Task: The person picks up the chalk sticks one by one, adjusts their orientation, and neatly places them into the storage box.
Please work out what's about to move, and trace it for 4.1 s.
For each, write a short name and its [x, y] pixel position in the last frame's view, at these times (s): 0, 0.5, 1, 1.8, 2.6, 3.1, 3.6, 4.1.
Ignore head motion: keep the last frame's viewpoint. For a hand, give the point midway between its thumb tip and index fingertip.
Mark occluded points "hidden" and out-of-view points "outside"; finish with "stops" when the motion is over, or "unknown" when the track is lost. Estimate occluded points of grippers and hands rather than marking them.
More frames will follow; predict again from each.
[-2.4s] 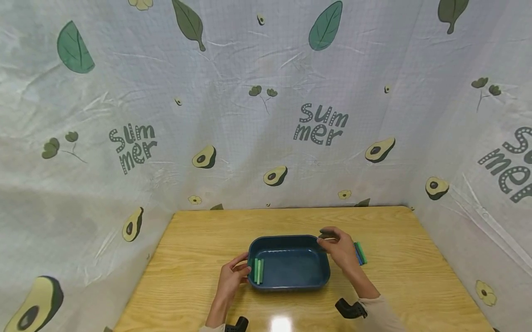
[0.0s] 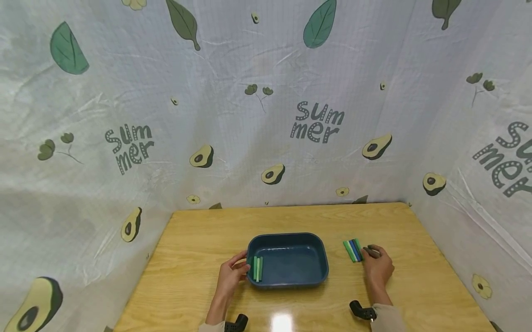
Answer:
green chalk stick: [360, 248] [360, 248] [360, 248] [361, 249] [362, 243] [359, 239] [351, 237] [338, 235]
right hand: [362, 247] [360, 249] [360, 249] [361, 250] [362, 244] [356, 239] [349, 233] [337, 231]

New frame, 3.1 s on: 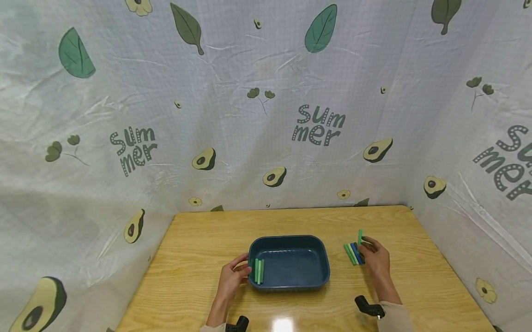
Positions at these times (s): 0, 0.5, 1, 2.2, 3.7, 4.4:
green chalk stick: [360, 241] [352, 238] [339, 236] [300, 241] [272, 266] [279, 269]
right hand: [358, 241] [350, 235] [338, 232] [299, 238] [269, 265] [269, 261]

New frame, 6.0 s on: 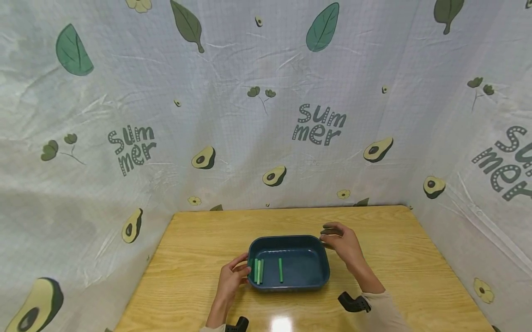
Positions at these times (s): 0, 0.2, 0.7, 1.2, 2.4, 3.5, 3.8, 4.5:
right hand: [319, 230] [329, 229] [351, 229] [361, 234] [364, 250] [363, 252] [364, 252] [364, 247]

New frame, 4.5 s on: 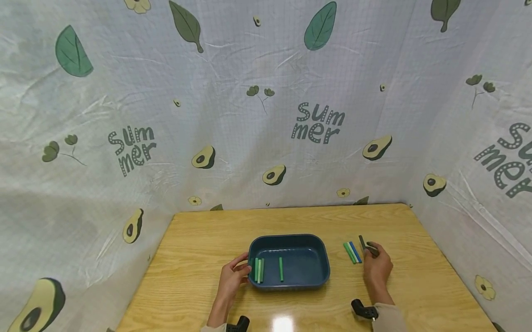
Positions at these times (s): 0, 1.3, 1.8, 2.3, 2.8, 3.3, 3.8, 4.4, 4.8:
dark gray chalk stick: [363, 246] [353, 238] [345, 236] [332, 238] [320, 237] [301, 243] [289, 251] [278, 261] [277, 263]
right hand: [365, 246] [350, 234] [344, 231] [331, 233] [319, 232] [300, 238] [286, 247] [275, 257] [273, 259]

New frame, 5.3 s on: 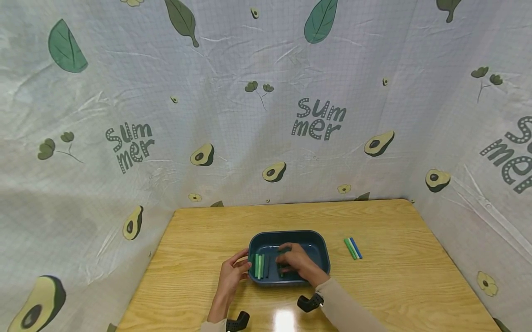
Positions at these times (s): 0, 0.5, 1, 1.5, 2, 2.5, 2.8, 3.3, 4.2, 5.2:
right hand: [273, 256] [279, 247] [294, 239] [317, 233] [333, 231] [346, 231] [351, 233] [356, 238] [358, 242] [355, 246]

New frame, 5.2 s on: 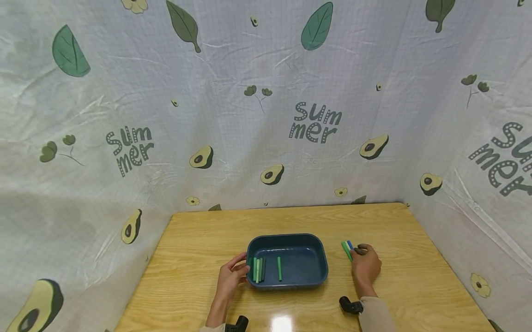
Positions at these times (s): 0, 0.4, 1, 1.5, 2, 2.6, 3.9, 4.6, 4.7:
blue chalk stick: [352, 249] [352, 248] [354, 248] [356, 245] [356, 244] [347, 239] [312, 240] [290, 250] [287, 253]
right hand: [352, 247] [352, 247] [354, 246] [354, 243] [354, 241] [346, 234] [312, 234] [288, 246] [286, 247]

